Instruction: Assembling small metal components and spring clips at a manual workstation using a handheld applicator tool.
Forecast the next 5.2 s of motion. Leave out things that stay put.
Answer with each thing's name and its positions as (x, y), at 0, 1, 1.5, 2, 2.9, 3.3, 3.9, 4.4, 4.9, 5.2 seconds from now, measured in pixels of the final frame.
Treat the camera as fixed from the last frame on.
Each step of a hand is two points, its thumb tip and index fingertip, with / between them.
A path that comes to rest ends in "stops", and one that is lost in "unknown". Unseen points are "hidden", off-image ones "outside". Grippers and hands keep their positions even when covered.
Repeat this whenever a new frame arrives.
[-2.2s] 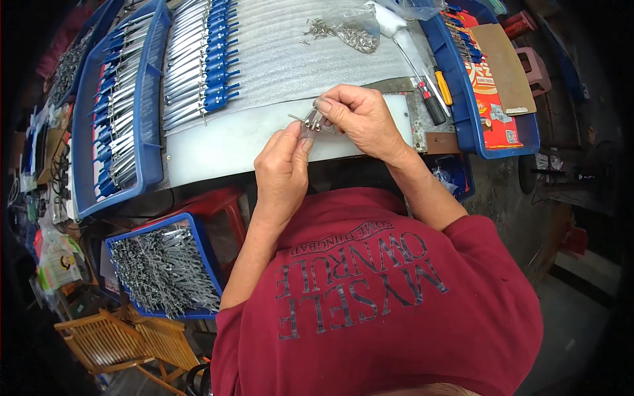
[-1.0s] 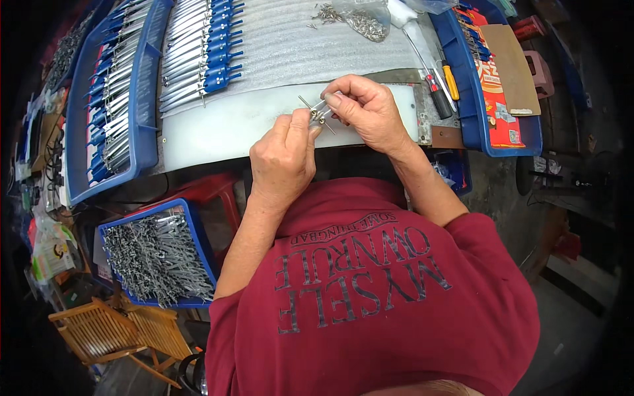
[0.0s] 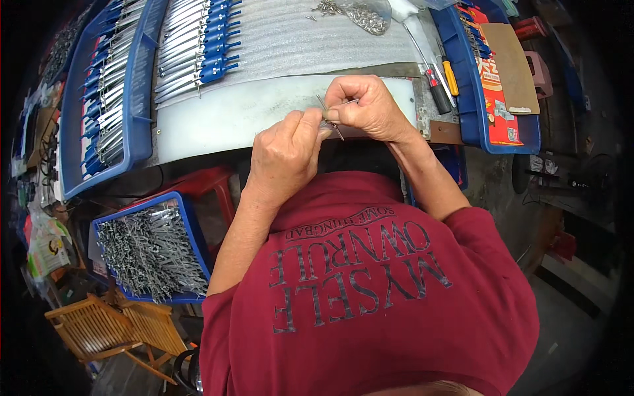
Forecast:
metal handle assembly with cross pin: (325, 119) (321, 107) (321, 108) (316, 106) (320, 102) (303, 89) (303, 93) (305, 91) stops
left hand: (323, 132)/(319, 116) (316, 121)/(311, 106) (316, 123)/(311, 106) (309, 120)/(304, 105) (311, 116)/(311, 97) (295, 103)/(296, 86) (297, 108)/(294, 90) (295, 106)/(295, 85) unknown
right hand: (327, 117)/(334, 115) (326, 114)/(324, 112) (327, 116)/(326, 113) (331, 110)/(326, 103) (337, 87)/(342, 102) (400, 2)/(397, 13) outside outside outside outside

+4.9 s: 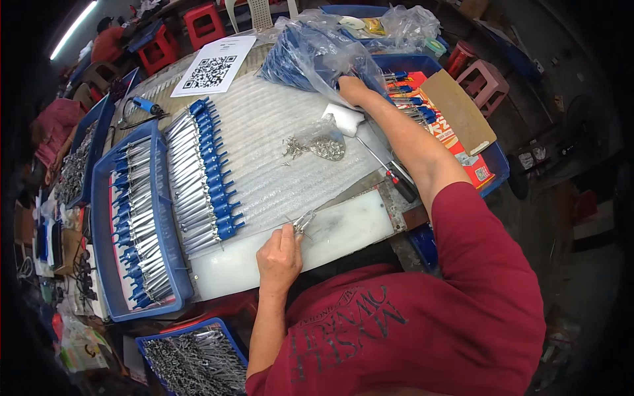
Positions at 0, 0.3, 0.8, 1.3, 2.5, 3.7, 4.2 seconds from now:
metal handle assembly with cross pin: (298, 227) (298, 226) (303, 230) (309, 240) (319, 244) (323, 253) (324, 253)
blue plastic cap with stem: hidden (349, 87) (338, 170) (339, 202) (336, 226) (337, 244) (338, 244)
right hand: (339, 91)/(341, 90) (343, 74)/(348, 78) (341, 148)/(344, 155) (348, 182)/(351, 190) (344, 203)/(352, 216) (341, 254)/(329, 238) (343, 254)/(332, 237)

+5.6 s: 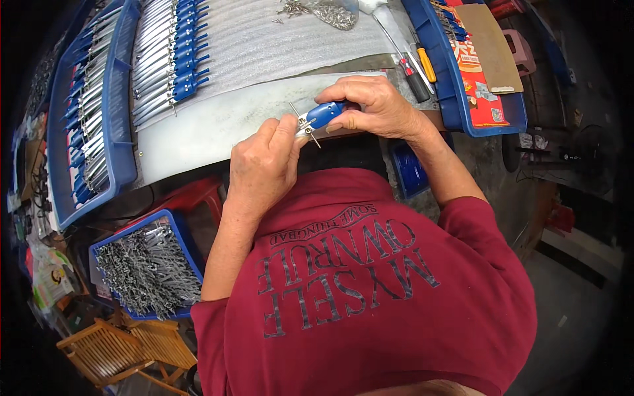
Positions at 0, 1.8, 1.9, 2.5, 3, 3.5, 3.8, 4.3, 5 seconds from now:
metal handle assembly with cross pin: (303, 126) (303, 120) (303, 120) (295, 111) (285, 104) stops
blue plastic cap with stem: (325, 114) (323, 109) (323, 108) (315, 98) (305, 90) (306, 91) stops
left hand: (301, 141)/(294, 124) (301, 134)/(294, 119) (301, 133)/(294, 119) (292, 123)/(285, 108) (285, 116)/(277, 107) (285, 117)/(278, 105) unknown
right hand: (332, 130)/(323, 101) (330, 125)/(320, 96) (330, 125)/(318, 94) (343, 99)/(330, 68) (342, 31)/(339, 23) (295, 17)/(291, 11) (295, 20)/(293, 14) (309, 24)/(310, 21) (310, 22)/(312, 22)

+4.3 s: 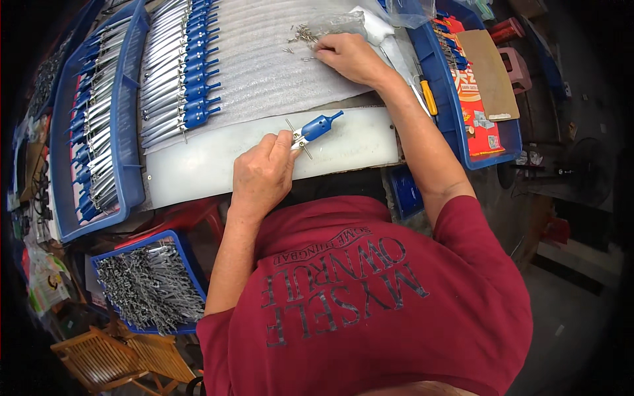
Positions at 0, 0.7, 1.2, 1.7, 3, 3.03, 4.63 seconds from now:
small silver screw: hidden hidden (316, 95) (321, 116) hidden hidden hidden
right hand: (318, 54)/(319, 51) (318, 51)/(320, 50) (320, 95)/(320, 99) (328, 118)/(326, 116) (332, 119)/(337, 113) (331, 119)/(337, 113) (319, 54)/(320, 58)

